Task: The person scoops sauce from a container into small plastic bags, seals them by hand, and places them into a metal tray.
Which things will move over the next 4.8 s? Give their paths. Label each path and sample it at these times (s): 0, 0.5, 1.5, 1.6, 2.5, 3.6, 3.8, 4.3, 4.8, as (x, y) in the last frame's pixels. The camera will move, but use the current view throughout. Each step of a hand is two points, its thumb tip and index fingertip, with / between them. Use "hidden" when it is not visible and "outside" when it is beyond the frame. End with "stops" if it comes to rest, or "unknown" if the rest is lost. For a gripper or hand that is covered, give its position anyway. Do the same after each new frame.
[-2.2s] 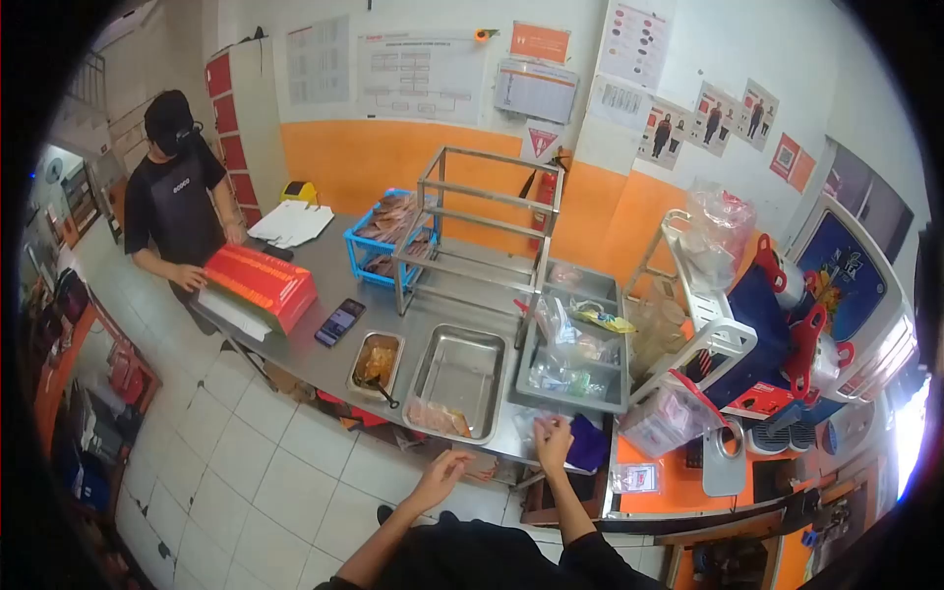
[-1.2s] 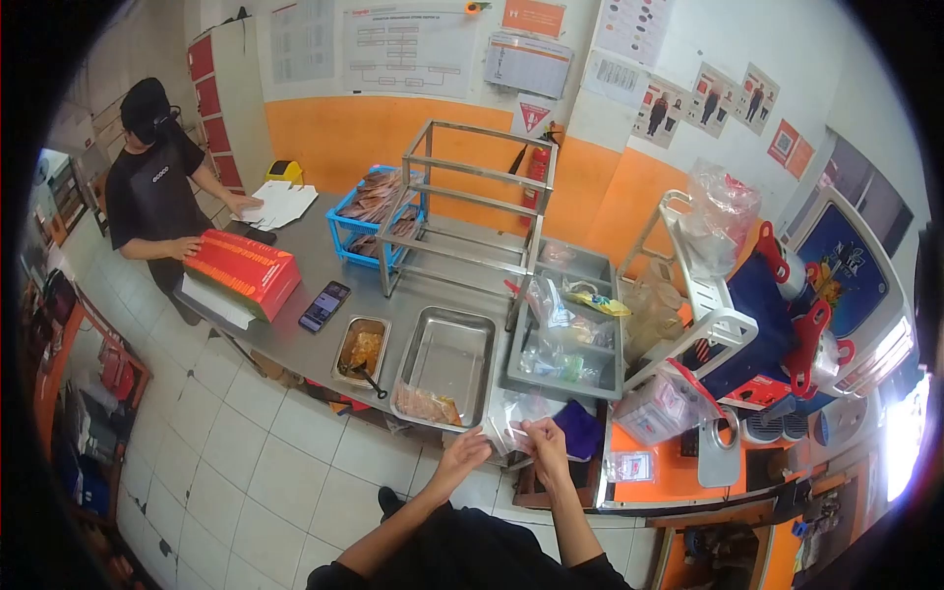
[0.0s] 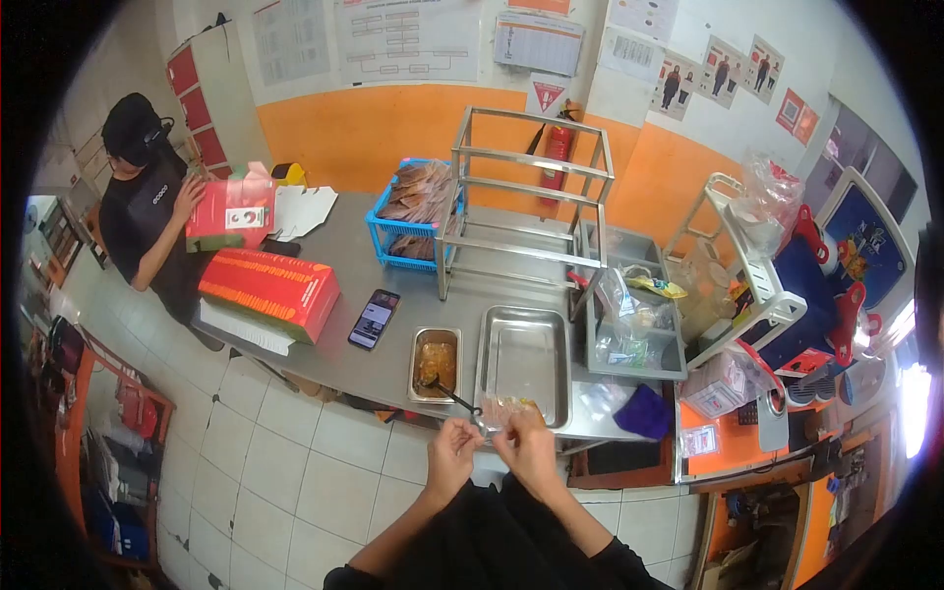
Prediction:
black sauce ladle: (453, 395) (453, 395) (449, 365) (441, 373) (458, 375) (456, 373) (461, 372) (434, 385) (459, 373)
small clear plastic bag: (485, 432) (473, 451) (427, 430) (429, 427) (422, 420) (423, 429) stops
left hand: (480, 438)/(476, 428) (455, 464)/(452, 453) (434, 434)/(413, 397) (434, 433)/(414, 395) (430, 439)/(408, 398) stops
right hand: (498, 432)/(510, 432) (481, 441)/(488, 434) (473, 350)/(469, 355) (461, 362)/(457, 366) (486, 349)/(475, 359) (492, 345)/(481, 355) (497, 344)/(487, 354) (445, 379)/(442, 381) (489, 348)/(481, 357)

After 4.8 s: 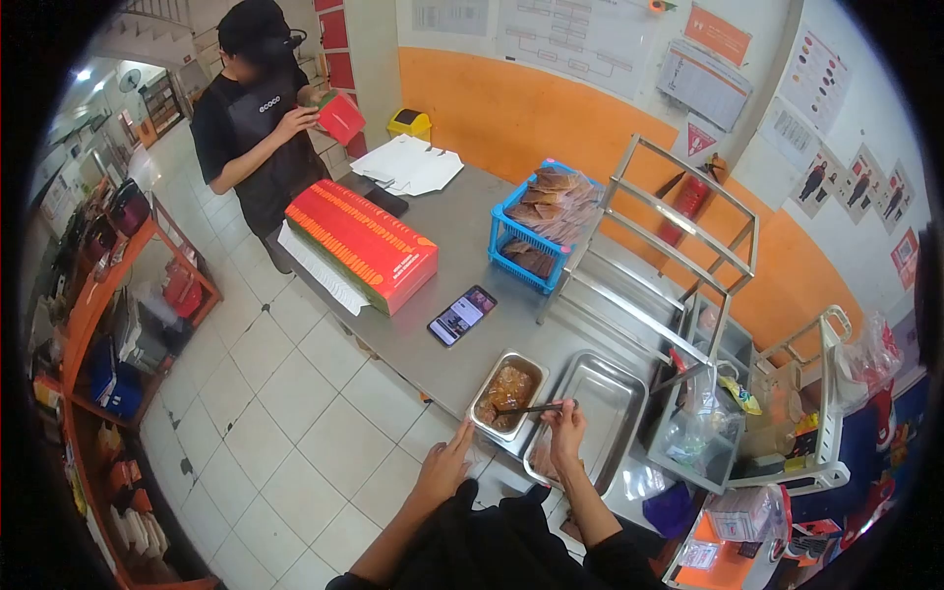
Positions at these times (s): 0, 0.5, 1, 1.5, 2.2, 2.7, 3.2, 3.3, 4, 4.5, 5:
black sauce ladle: (528, 410) (533, 410) (519, 407) (528, 413) (526, 418) (555, 390) (570, 355) (569, 354) (510, 386) (511, 388) (523, 400)
small clear plastic bag: (474, 459) (466, 462) (466, 458) (450, 446) (431, 441) (471, 384) (508, 384) (508, 384) (506, 386) (506, 390) (488, 387)
left hand: (470, 466)/(470, 424) (463, 466)/(461, 426) (467, 466)/(467, 425) (458, 453)/(452, 437) (445, 450)/(423, 422) (473, 396)/(469, 357) (509, 396)/(507, 366) (512, 395)/(508, 364) (515, 394)/(504, 344) (518, 394)/(502, 341) (501, 390)/(471, 352)
right hand: (570, 400)/(557, 404) (580, 409)/(568, 411) (556, 397)/(541, 401) (576, 414)/(563, 416) (576, 417)/(562, 419) (604, 385)/(592, 389) (616, 313)/(604, 325) (609, 308)/(598, 321) (509, 393)/(514, 385) (522, 384)/(524, 378) (556, 383)/(549, 380)

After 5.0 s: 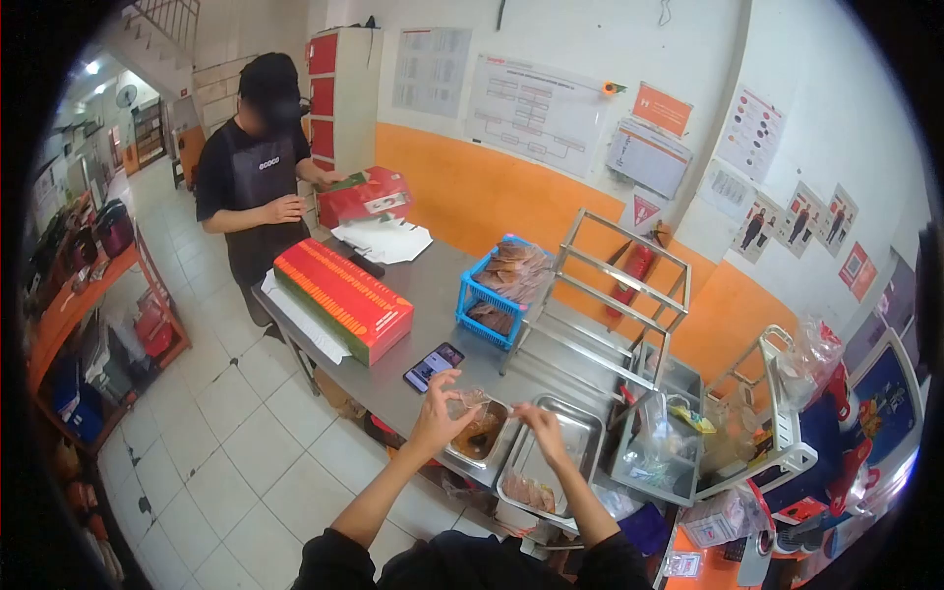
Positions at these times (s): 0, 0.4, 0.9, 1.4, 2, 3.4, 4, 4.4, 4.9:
black sauce ladle: (494, 426) (480, 440) (462, 457) stops
small clear plastic bag: (466, 406) (517, 413) (607, 425) (626, 433) (553, 492) hidden hidden hidden hidden
small clear plastic bag: hidden hidden hidden hidden hidden (630, 476) (585, 491) (549, 501) (537, 511)
left hand: (477, 409)/(453, 376) (518, 402)/(493, 373) (606, 408)/(608, 401) (622, 429)/(626, 422) (570, 467)/(571, 433) (620, 477)/(616, 472) (583, 483)/(580, 477) (548, 497)/(548, 489) (535, 507)/(535, 498)
right hand: (522, 409)/(515, 409) (543, 397)/(542, 395) (621, 413)/(620, 410) (636, 429)/(635, 423) (564, 497)/(565, 498) (643, 481)/(635, 474) (583, 494)/(590, 486) (554, 507)/(555, 501) (541, 516)/(540, 512)

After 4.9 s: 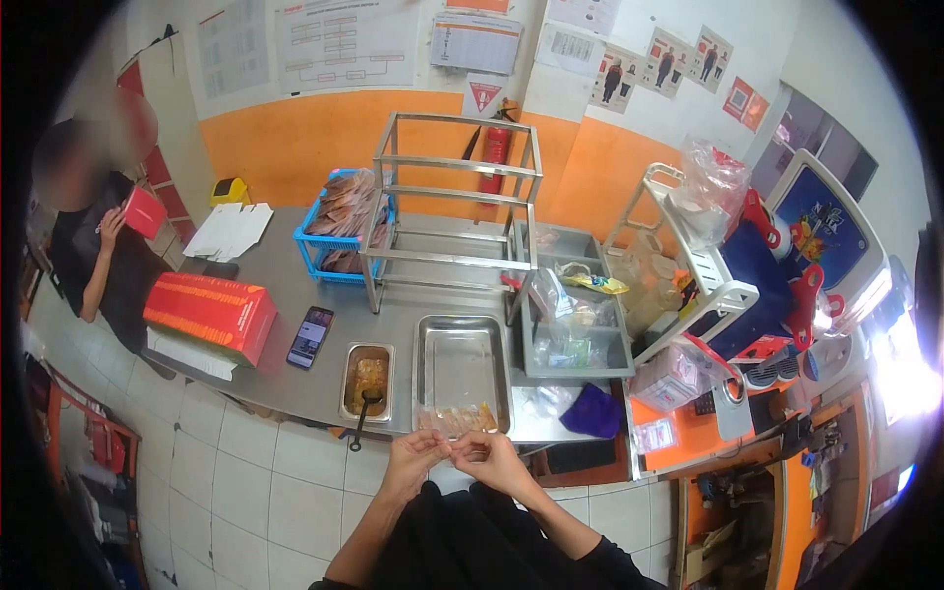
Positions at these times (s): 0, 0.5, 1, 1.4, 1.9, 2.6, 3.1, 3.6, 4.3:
black sauce ladle: (361, 420) (361, 420) (361, 420) (361, 420) (362, 410) (364, 408) (383, 392) (394, 386) (403, 387)
small clear plastic bag: (448, 451) (465, 444) (481, 415) (459, 421) (323, 471) (358, 447) stops
left hand: (444, 448)/(441, 437) (463, 439)/(460, 429) (474, 409)/(471, 400) (458, 426)/(456, 415) (335, 474)/(318, 461) (368, 462)/(342, 422) stops
right hand: (453, 457)/(452, 452) (473, 448)/(472, 443) (493, 403)/(500, 406) (460, 409)/(477, 406) (360, 425)/(354, 418) (378, 420)/(364, 412) (383, 377)/(379, 390) (415, 357)/(403, 372) (426, 363)/(416, 372)

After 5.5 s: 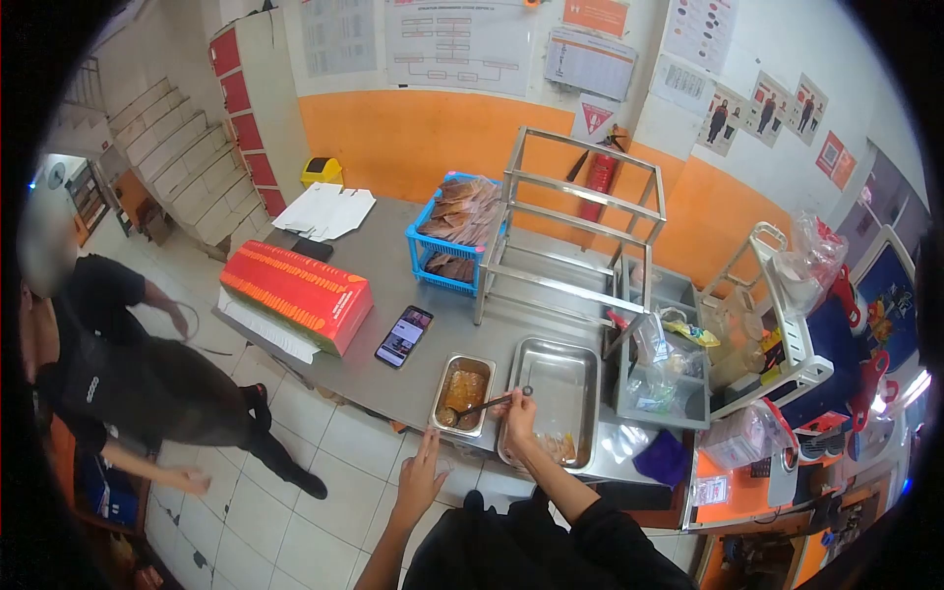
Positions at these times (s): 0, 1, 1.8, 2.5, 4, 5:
black sauce ladle: (487, 404) (488, 416) (489, 408) (490, 404) (464, 360) (439, 389)
small clear plastic bag: (444, 468) (442, 459) (435, 459) (419, 456) (453, 387) (441, 396)
left hand: (447, 476)/(435, 433) (449, 469)/(432, 431) (443, 467)/(427, 432) (430, 463)/(418, 452) (461, 398)/(425, 347) (459, 394)/(416, 343)
right hand: (517, 388)/(504, 396) (527, 402)/(510, 409) (524, 404)/(513, 406) (521, 409)/(513, 406) (465, 346)/(472, 342) (456, 391)/(451, 382)

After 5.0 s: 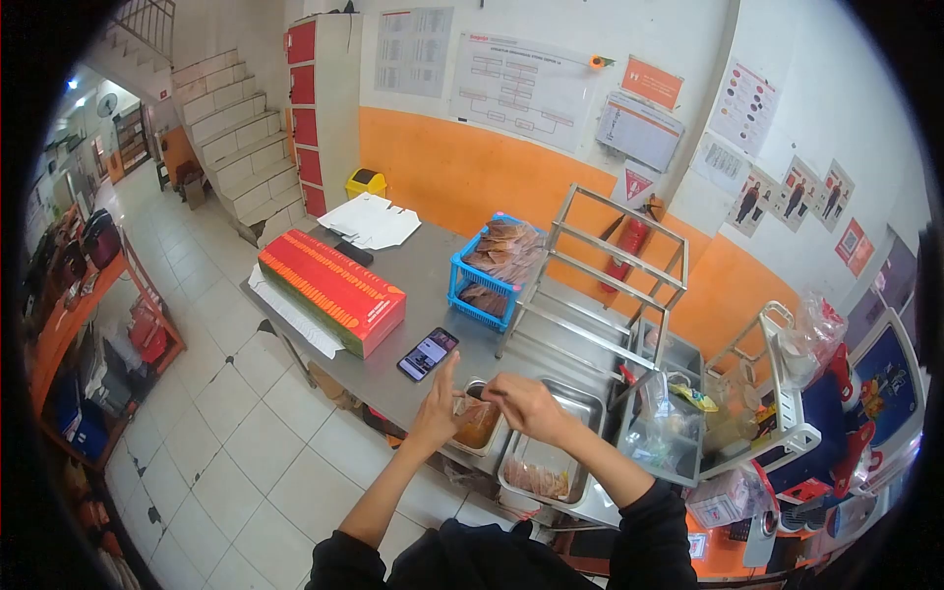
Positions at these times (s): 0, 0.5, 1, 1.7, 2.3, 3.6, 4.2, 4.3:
black sauce ladle: (479, 392) (522, 400) (511, 472) hidden hidden hidden hidden hidden
small clear plastic bag: (466, 407) (462, 406) (540, 386) (750, 500) (732, 514) (528, 415) (555, 479) (564, 481)
left hand: (482, 408)/(454, 355) (470, 412)/(449, 367) (549, 389)/(519, 344) (738, 473)/(742, 470) (735, 495)/(737, 495) (527, 408)/(530, 400) (526, 434)/(521, 386) (526, 435)/(521, 389)
right hand: (491, 399)/(489, 390) (554, 382)/(541, 386) (561, 389)/(560, 381) (784, 498)/(786, 493) (760, 519)/(760, 513) (540, 415)/(543, 410) (567, 481)/(571, 480) (579, 485)/(583, 485)

